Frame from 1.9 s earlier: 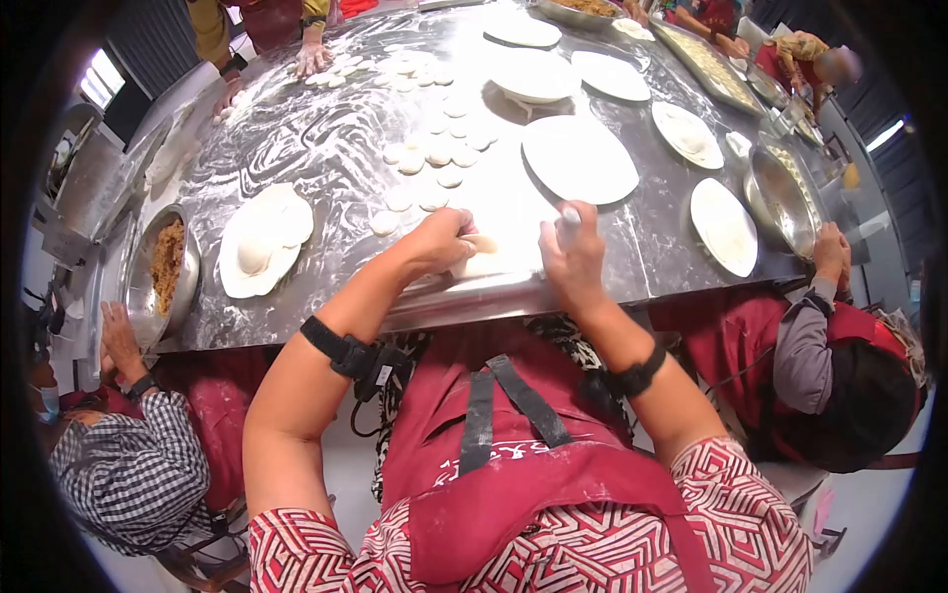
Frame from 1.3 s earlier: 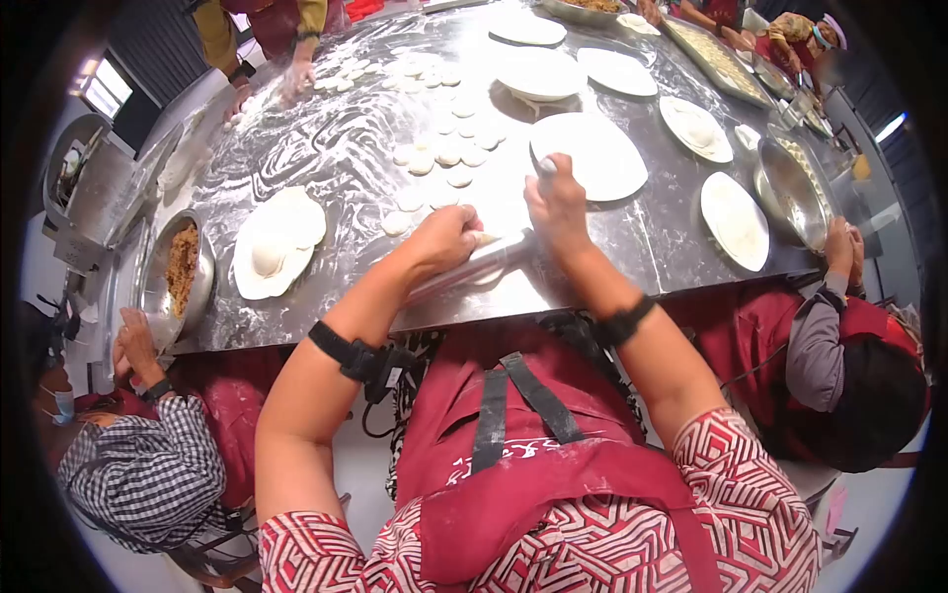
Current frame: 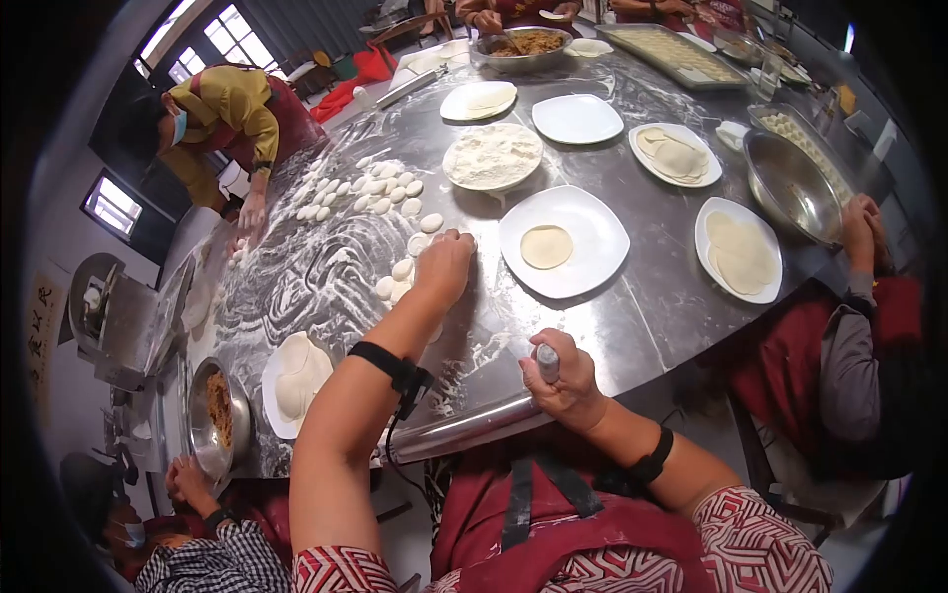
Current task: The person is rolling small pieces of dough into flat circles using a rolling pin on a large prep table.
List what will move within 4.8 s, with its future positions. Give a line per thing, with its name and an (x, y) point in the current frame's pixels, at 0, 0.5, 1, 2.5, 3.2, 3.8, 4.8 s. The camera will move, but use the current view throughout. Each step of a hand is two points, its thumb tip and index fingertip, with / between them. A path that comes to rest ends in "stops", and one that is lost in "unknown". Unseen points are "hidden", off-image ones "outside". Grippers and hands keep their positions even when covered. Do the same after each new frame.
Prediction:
metal rolling pin with upright handle: (467, 427) (469, 427) (464, 404) (465, 410) (456, 399) (459, 402) (464, 413)
round piece of dough: (462, 242) (477, 363) (479, 359) (486, 361) (480, 351) (487, 349) (489, 356)
left hand: (458, 256)/(466, 249) (472, 361)/(468, 352) (467, 376)/(463, 372) (476, 374)/(472, 367) (471, 363)/(462, 366) (476, 362)/(467, 361) (474, 373)/(471, 368)
right hand: (525, 363)/(539, 334) (522, 352)/(527, 340) (503, 309)/(508, 295) (509, 321)/(516, 302) (490, 294)/(492, 280) (495, 306)/(502, 290) (510, 324)/(518, 306)

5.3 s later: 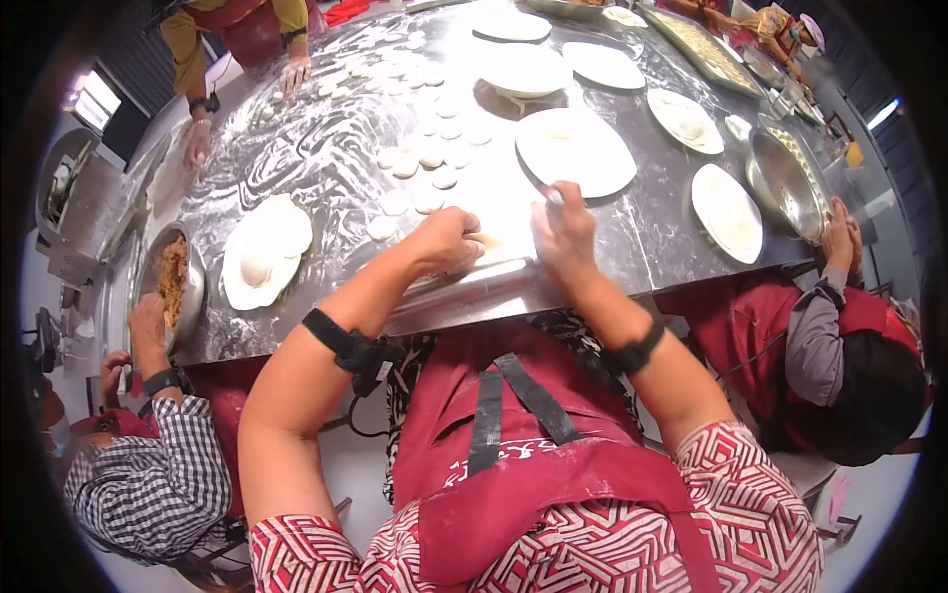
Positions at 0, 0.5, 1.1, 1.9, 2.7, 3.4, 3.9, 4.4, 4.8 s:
metal rolling pin with upright handle: (467, 285) (462, 282) (488, 291) (466, 295) (468, 309) (458, 281) (454, 314) (461, 305) (464, 280)
round piece of dough: (484, 246) (470, 254) (580, 159) stops
round piece of dough: hidden hidden hidden (474, 261) (481, 262) (470, 247) (415, 220) (476, 254) (480, 244)
left hand: (474, 250)/(473, 241) (465, 252)/(461, 255) (484, 169)/(478, 147) (469, 253)/(469, 243) (475, 252)/(469, 245) (458, 249)/(456, 241) (407, 218)/(409, 214) (465, 243)/(455, 243) (470, 245)/(464, 241)
right hand: (538, 206)/(551, 187) (532, 197)/(549, 177) (549, 244)/(564, 223) (541, 215)/(555, 197) (553, 233)/(564, 214) (527, 190)/(539, 172) (556, 239)/(567, 220) (553, 237)/(564, 221) (532, 196)/(544, 176)

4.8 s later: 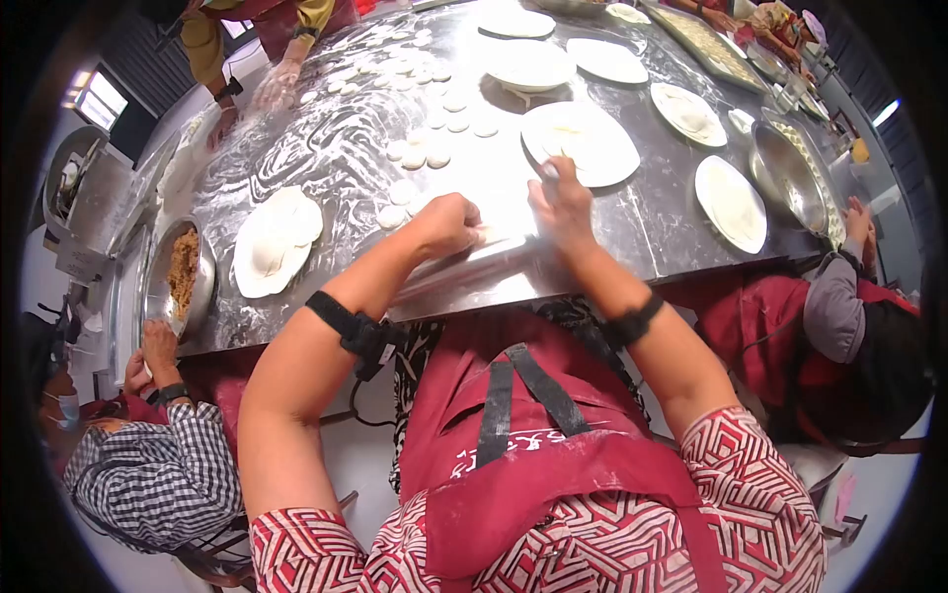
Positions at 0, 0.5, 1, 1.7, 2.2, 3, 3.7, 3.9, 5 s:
metal rolling pin with upright handle: (471, 264) (469, 268) (470, 270) (467, 264) (474, 289) (505, 228) (473, 284) (467, 291) (466, 289)
round piece of dough: (487, 234) (489, 239) (486, 240) (481, 240) (474, 252) (606, 148) stops
round piece of dough: (440, 227) (440, 227) (440, 227) (440, 227) (440, 227) (440, 227) hidden hidden (477, 227)
left hand: (477, 232)/(471, 229) (488, 229)/(473, 229) (474, 232)/(472, 228) (468, 237)/(466, 234) (490, 236)/(490, 231) (528, 73)/(531, 69) (487, 203)/(488, 204) (454, 221)/(462, 213) (478, 222)/(479, 218)
right hand: (537, 183)/(548, 163) (537, 186)/(551, 166) (544, 194)/(554, 176) (537, 180)/(548, 163) (554, 237)/(569, 216) (551, 234)/(567, 209) stops

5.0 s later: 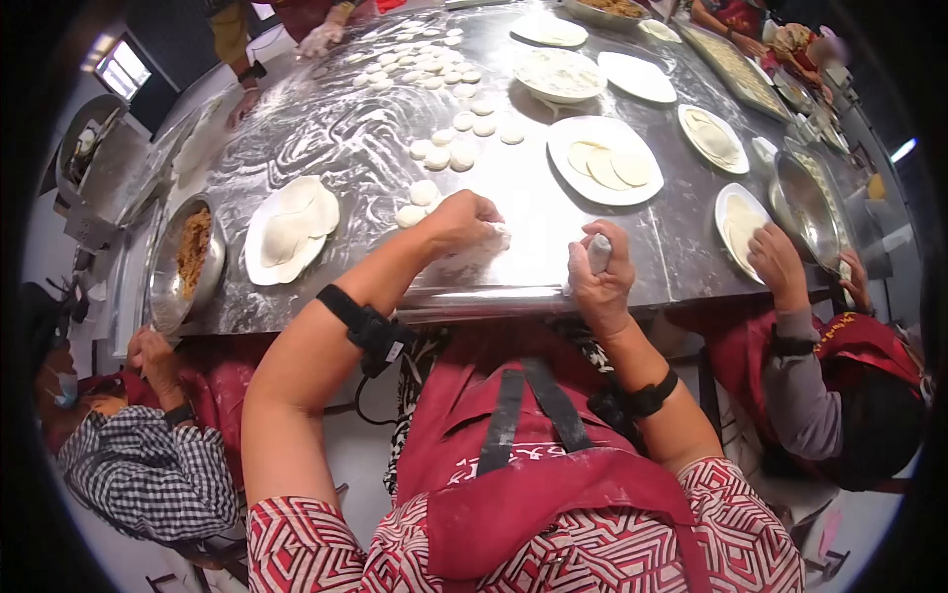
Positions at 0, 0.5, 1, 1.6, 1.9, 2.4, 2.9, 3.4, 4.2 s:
metal rolling pin with upright handle: (483, 301) (485, 299) (490, 292) (485, 306) (488, 274) (487, 286) (488, 297) (491, 300) (486, 269)
round piece of dough: (496, 236) (495, 263) (494, 255) (498, 262) (502, 245) (500, 252) (500, 256) (500, 256) (501, 237)
left hand: (499, 233)/(500, 228) (492, 255)/(498, 245) (489, 253)/(488, 240) (485, 256)/(487, 253) (494, 245)/(495, 239) (492, 244)/(490, 239) (492, 251)/(488, 246) (495, 248)/(489, 244) (491, 243)/(493, 234)
right hand: (575, 248)/(593, 228) (574, 237)/(586, 220) (572, 228)/(587, 211) (573, 239)/(593, 222) (561, 202)/(575, 174) (566, 216)/(581, 194) (574, 228)/(590, 210) (574, 237)/(593, 219) (554, 189)/(570, 170)

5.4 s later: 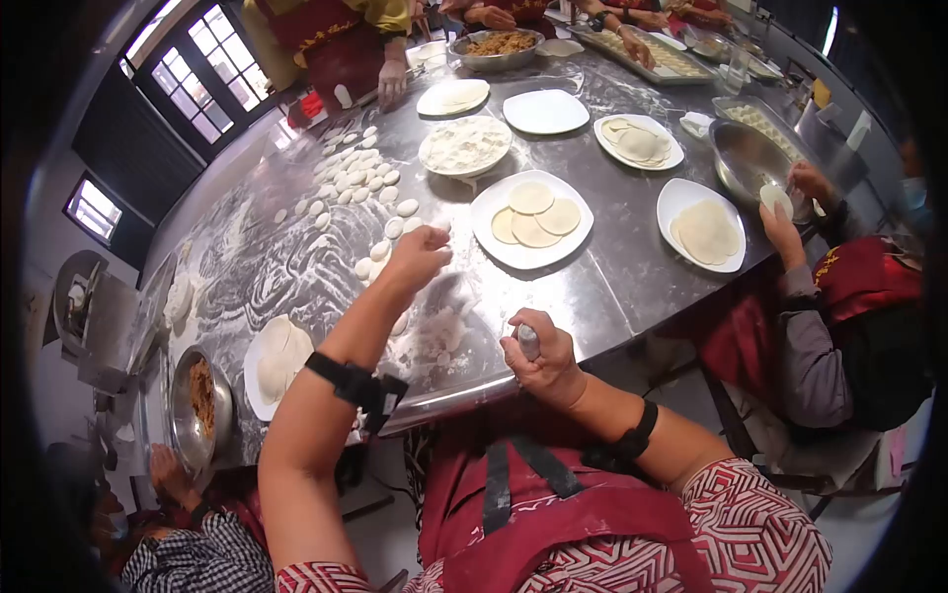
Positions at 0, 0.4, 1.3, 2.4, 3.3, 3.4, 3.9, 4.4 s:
metal rolling pin with upright handle: (452, 400) (436, 404) (443, 375) (446, 401) (439, 373) (446, 397) stops
round piece of dough: hidden (393, 320) (456, 335) (458, 353) (455, 330) (458, 347) stops
left hand: (450, 254)/(446, 240) (387, 325)/(385, 310) (442, 346)/(444, 336) (434, 351)/(435, 344) (441, 342)/(439, 334) (441, 350)/(437, 344) stops
right hand: (506, 344)/(515, 319) (501, 326)/(507, 307) (483, 283)/(484, 264) (505, 323)/(512, 305) (476, 284)/(480, 261) (502, 320)/(508, 300) stops

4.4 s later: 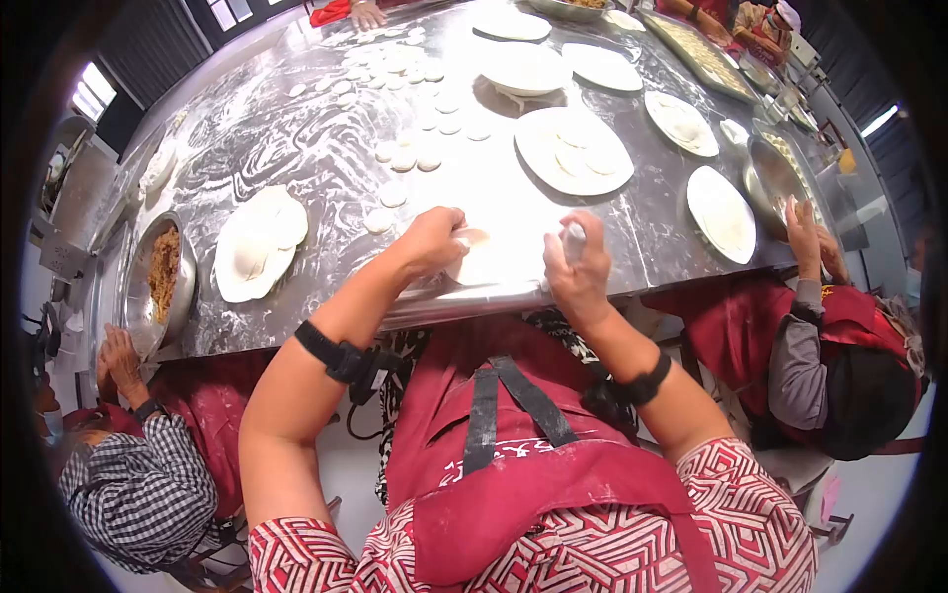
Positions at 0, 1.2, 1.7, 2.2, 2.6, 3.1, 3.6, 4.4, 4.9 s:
metal rolling pin with upright handle: (468, 301) (467, 298) (457, 304) (457, 266) (459, 263) (459, 261) (463, 269) (462, 279) (463, 277)
round piece of dough: (472, 256) (570, 162) (570, 162) hidden hidden hidden hidden hidden hidden
round piece of dough: (379, 221) hidden (392, 218) (465, 233) (466, 231) (471, 230) (474, 237) (473, 243) (484, 241)
left hand: (469, 250)/(464, 245) (387, 185)/(390, 174) (400, 226)/(381, 218) (466, 238)/(463, 232) (469, 240)/(467, 236) (468, 235)/(467, 230) (465, 242)/(465, 234) (473, 240)/(463, 238) (481, 242)/(472, 240)
right hand: (548, 228)/(568, 211) (547, 237)/(563, 215) (550, 236)/(564, 222) (518, 176)/(532, 160) (520, 174)/(531, 156) (518, 175)/(531, 155) (527, 181)/(539, 163) (538, 200)/(553, 180) (538, 196)/(553, 179)

